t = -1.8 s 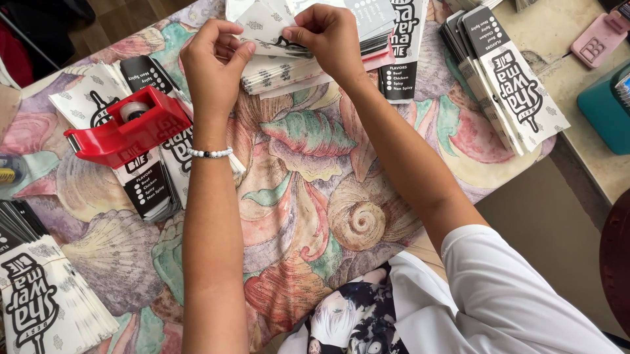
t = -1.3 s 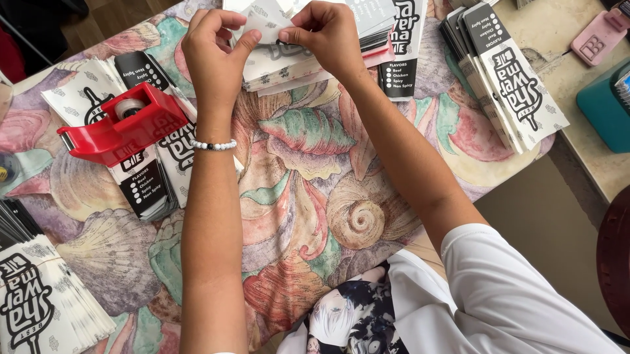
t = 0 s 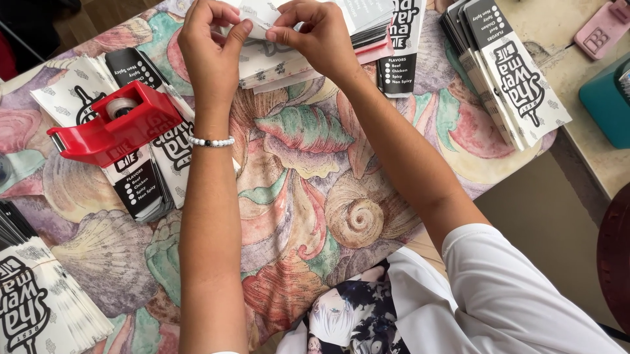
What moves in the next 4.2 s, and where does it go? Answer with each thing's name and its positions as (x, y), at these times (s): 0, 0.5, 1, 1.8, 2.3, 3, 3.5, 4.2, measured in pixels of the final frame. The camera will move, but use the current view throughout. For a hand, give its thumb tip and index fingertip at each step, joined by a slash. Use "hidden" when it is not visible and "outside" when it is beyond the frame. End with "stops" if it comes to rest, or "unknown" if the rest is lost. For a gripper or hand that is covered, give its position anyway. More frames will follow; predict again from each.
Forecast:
printed shawarma paper wrapper sheets: (285, 10) (270, 23) (292, 45) (324, 76) (312, 102) (337, 108) (356, 124) (363, 115)
small white bottle: hidden (270, 2) (275, 34) (279, 7) (279, 7) (279, 7) (279, 7) hidden
right hand: (264, 33)/(274, 33) (267, 9)/outside (266, 52)/(272, 38) (394, 69)/(394, 69) (405, 89)/(405, 85) (420, 104)/(415, 92) (423, 122)/(429, 95) (420, 125)/(423, 105)

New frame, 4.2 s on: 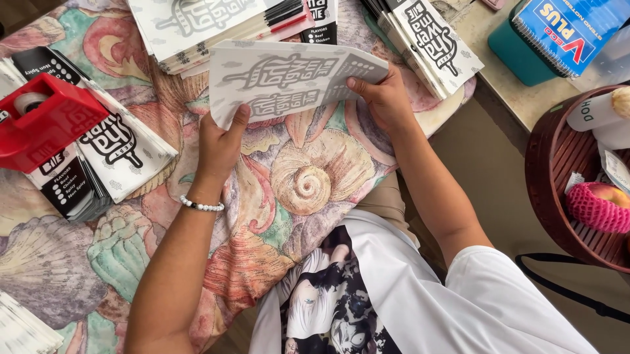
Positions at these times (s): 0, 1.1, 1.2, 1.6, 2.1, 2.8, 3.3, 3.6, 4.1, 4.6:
printed shawarma paper wrapper sheets: (290, 81) (280, 89) (288, 100) (315, 158) (311, 159) stops
left hand: (246, 108)/(249, 96) (252, 115)/(258, 104) (256, 139)/(267, 122) (254, 115)/(251, 94) (262, 117)/(267, 108) (254, 109)/(261, 107) (257, 114)/(262, 109) (258, 118)/(264, 112) (253, 117)/(260, 120) (238, 111)/(246, 114)
right hand: (348, 85)/(348, 65) (308, 37)/(309, 39) (313, 44)/(314, 45) (302, 109)/(298, 107) (300, 110)/(295, 109) (308, 105)/(301, 113) (312, 112)/(292, 108) (309, 115)/(292, 111) (315, 112)/(282, 110) (316, 111)/(281, 110)

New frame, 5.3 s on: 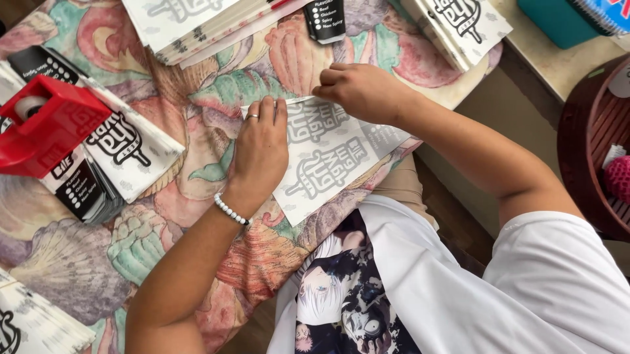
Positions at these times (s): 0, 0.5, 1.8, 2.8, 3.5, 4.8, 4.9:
left hand: (276, 128)/(281, 98) (279, 126)/(282, 100) (277, 126)/(293, 99) (278, 129)/(303, 96) (274, 122)/(287, 106) (264, 120)/(281, 107) (265, 121)/(282, 107)
right hand: (334, 95)/(315, 97) (374, 84)/(355, 86) (375, 96)/(337, 90) (412, 96)/(409, 96) (368, 105)/(365, 101) (325, 113)/(322, 110) (353, 105)/(351, 105)

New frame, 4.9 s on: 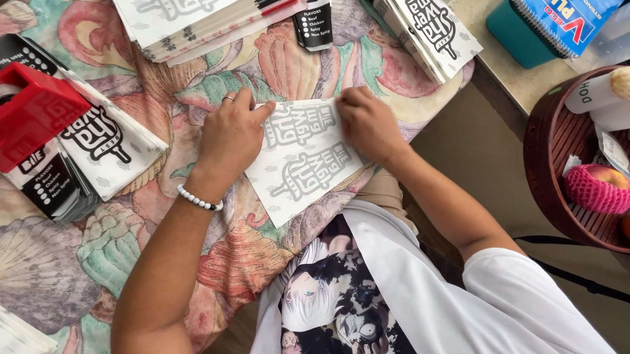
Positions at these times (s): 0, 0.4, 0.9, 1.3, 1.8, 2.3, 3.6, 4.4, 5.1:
printed shawarma paper wrapper sheets: (305, 155) (305, 156) (302, 154) (303, 155) (308, 151) (314, 152) (327, 62) (318, 112) (321, 107)
left hand: (253, 122)/(270, 110) (256, 120)/(273, 109) (257, 119)/(274, 109) (255, 118)/(274, 107) (267, 117)/(269, 106) (309, 124)/(300, 107) (278, 148)/(286, 142) (245, 120)/(244, 105) (244, 141)/(249, 135)
right hand: (339, 110)/(337, 110) (323, 114)/(319, 109) (325, 110)/(326, 111) (310, 113)/(311, 113) (357, 105)/(352, 101) (371, 96)/(371, 76) (364, 85)/(369, 82) (322, 69)/(335, 65) (320, 160)/(313, 151)

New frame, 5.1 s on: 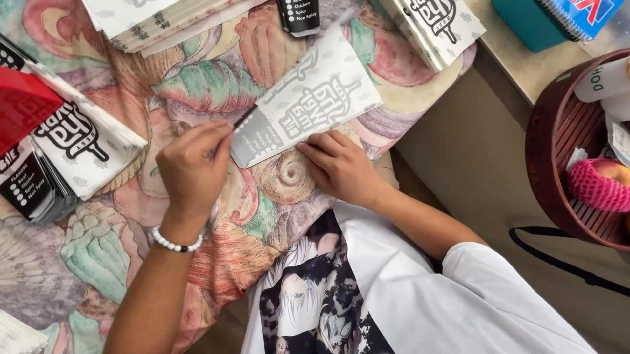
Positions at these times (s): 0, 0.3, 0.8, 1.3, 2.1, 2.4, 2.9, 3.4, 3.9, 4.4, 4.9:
left hand: (227, 136)/(232, 131) (244, 156)/(251, 152) (256, 163)/(253, 158) (252, 165)/(254, 161) (247, 164)/(260, 160) (246, 164)/(261, 160) (246, 165)/(262, 160) (247, 165)/(261, 159) (250, 166)/(263, 160) (255, 166)/(264, 159) (258, 163)/(264, 160)
right hand: (306, 157)/(298, 147) (304, 155)/(296, 145) (295, 157)/(292, 154) (282, 147)/(283, 146) (312, 137)/(310, 134) (322, 131)/(319, 129) (335, 121)/(331, 120) (343, 114)/(340, 115) (307, 135)/(303, 135) (348, 109)/(343, 111) (333, 110)/(330, 110)

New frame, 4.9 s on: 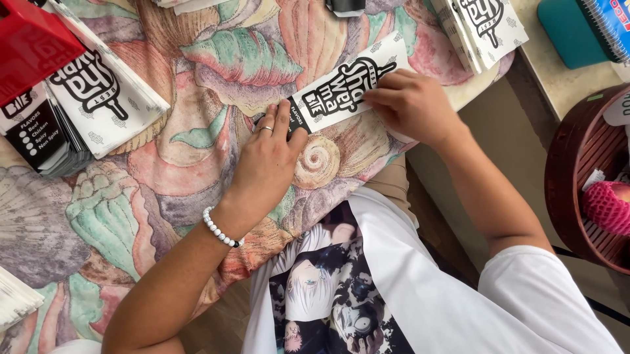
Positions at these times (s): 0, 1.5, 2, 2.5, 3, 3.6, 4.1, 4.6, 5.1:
printed shawarma paper wrapper sheets: (345, 88) (339, 87) (338, 87) (336, 82) (340, 86) (340, 89) (339, 89) (380, 78) (361, 53)
left hand: (285, 144)/(291, 142) (286, 142)/(303, 131) (283, 139)/(294, 138) (284, 139)/(297, 132) (279, 142)/(309, 122) (283, 143)/(292, 117) (289, 115)/(275, 102) (320, 100)/(318, 104) (316, 41)/(311, 53)
right hand: (367, 100)/(364, 99) (387, 100)/(379, 98) (378, 102)/(379, 101) (333, 98)/(309, 87) (410, 37)/(393, 26) (403, 103)/(392, 101) (410, 98)/(402, 100) (347, 106)/(348, 80) (367, 55)/(379, 27)

